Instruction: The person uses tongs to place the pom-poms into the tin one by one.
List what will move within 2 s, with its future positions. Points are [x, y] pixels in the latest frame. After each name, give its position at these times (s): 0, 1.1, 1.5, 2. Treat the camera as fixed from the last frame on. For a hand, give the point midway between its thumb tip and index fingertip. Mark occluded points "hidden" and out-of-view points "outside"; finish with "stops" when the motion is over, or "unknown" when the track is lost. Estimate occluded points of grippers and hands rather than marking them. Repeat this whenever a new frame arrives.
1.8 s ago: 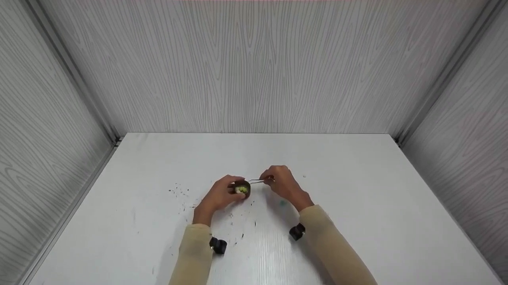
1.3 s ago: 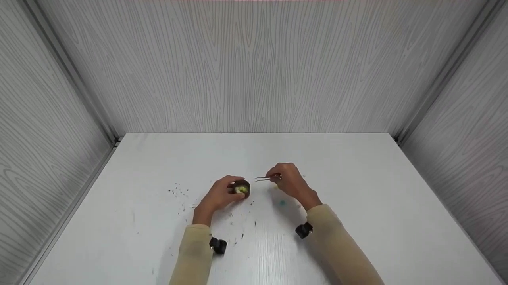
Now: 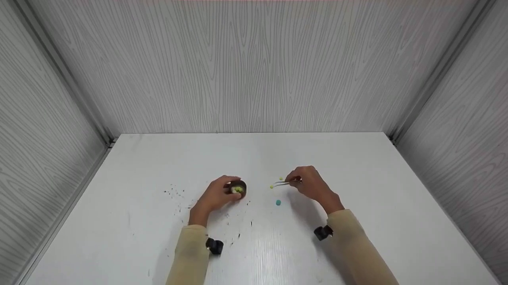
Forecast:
metal tweezers: [287, 182] [294, 189] [293, 192] [292, 194]
right hand: [285, 179] [291, 186] [289, 189] [289, 191]

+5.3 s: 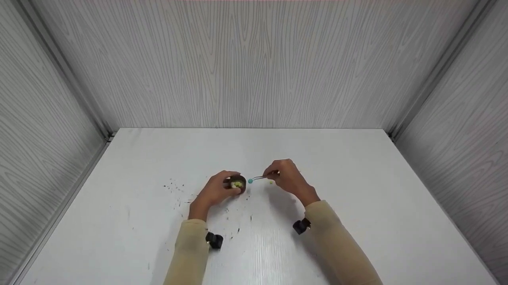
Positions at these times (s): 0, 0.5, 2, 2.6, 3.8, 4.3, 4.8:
metal tweezers: [265, 177] [258, 176] [276, 168] [293, 166] [311, 167] stops
teal pom-pom: [250, 181] [244, 180] [239, 181] stops
right hand: [262, 173] [256, 172] [273, 166] [290, 163] [307, 164] stops

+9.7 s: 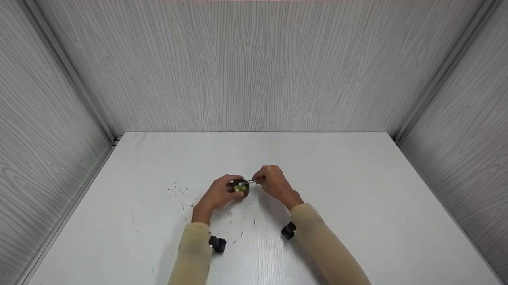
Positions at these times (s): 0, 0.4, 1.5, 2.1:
metal tweezers: [254, 181] [254, 181] [283, 178] [287, 180]
right hand: [252, 176] [252, 175] [279, 174] [284, 177]

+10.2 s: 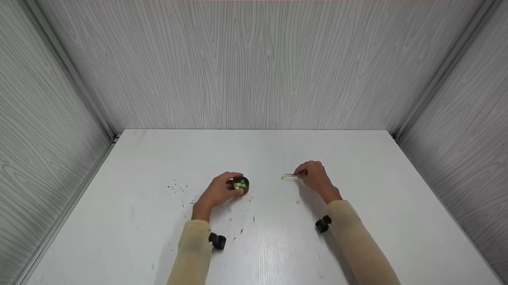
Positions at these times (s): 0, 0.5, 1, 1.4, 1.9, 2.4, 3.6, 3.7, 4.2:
metal tweezers: [294, 174] [293, 174] [290, 173] [285, 173] [279, 174] [270, 175] [257, 180] stops
yellow pom-pom: [283, 177] [280, 177] [276, 177] [271, 176] [266, 177] [257, 178] [245, 184] [245, 184] hidden
right hand: [294, 171] [291, 170] [287, 170] [283, 170] [277, 171] [267, 172] [254, 176] stops

